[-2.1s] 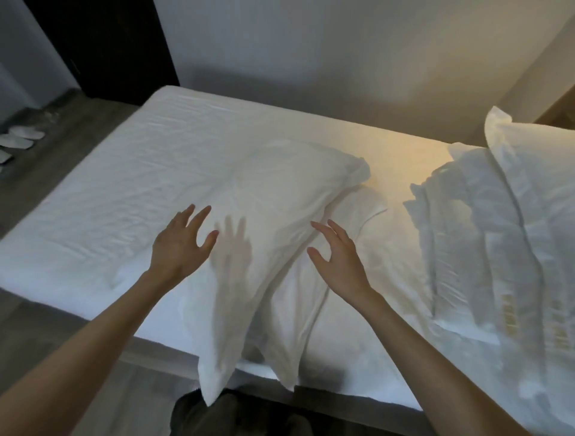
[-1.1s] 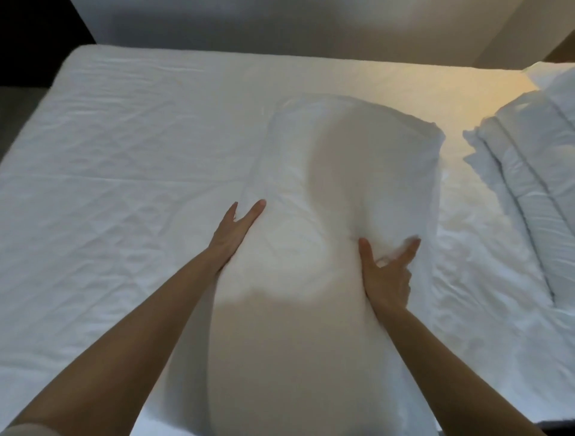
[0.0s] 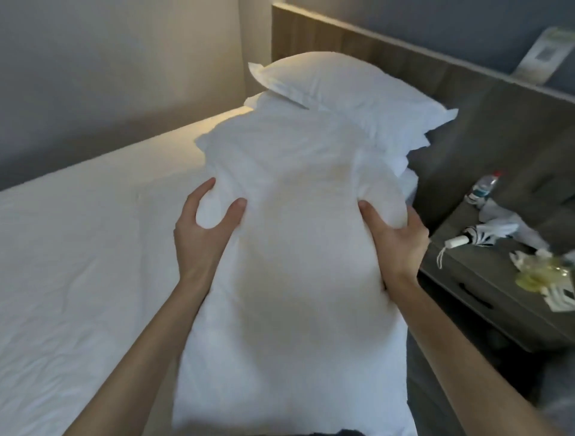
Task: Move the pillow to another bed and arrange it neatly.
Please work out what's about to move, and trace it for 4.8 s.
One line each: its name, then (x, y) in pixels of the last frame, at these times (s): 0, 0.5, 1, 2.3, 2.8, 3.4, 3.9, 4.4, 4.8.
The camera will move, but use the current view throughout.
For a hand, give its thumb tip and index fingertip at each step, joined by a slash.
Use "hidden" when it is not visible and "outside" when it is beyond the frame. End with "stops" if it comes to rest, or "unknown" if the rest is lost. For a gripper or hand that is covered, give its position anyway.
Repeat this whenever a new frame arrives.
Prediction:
white pillow: (298, 274) outside outside outside outside outside outside stops
left hand: (239, 198)/(217, 180) outside outside outside outside outside outside outside outside
right hand: (363, 198)/(379, 201) outside outside outside outside outside outside outside outside

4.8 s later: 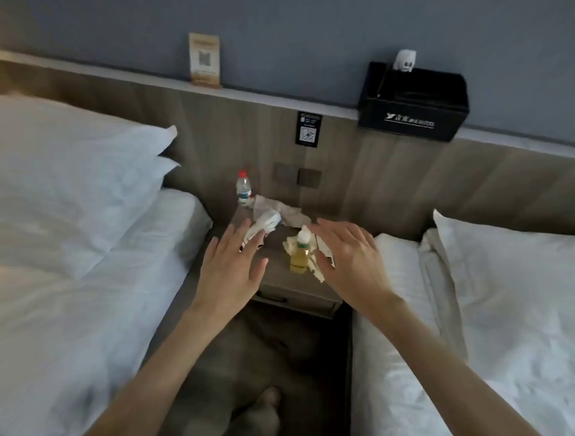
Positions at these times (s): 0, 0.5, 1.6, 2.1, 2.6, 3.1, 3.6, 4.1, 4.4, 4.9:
left hand: (262, 260)/(259, 234) outside outside outside outside outside unknown
right hand: (319, 252)/(314, 226) outside/(27, 409) outside outside outside outside outside outside outside/(255, 428) outside

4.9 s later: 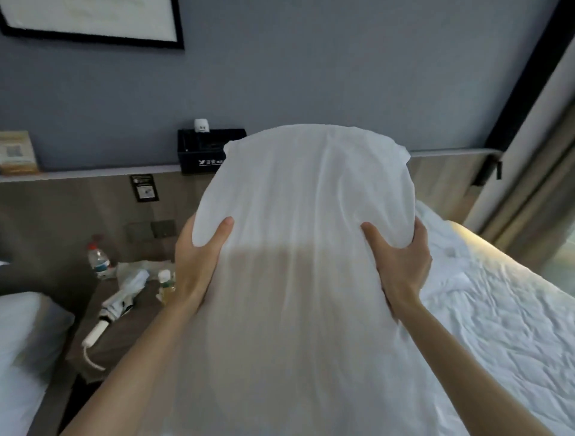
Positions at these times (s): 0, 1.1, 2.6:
white pillow: (301, 288) (358, 243) (360, 245)
left hand: (230, 219)/(216, 208) (355, 193)/(355, 186) (347, 217)/(348, 211)
right hand: (369, 220)/(409, 210) (386, 221)/(407, 226) (358, 234)/(371, 221)

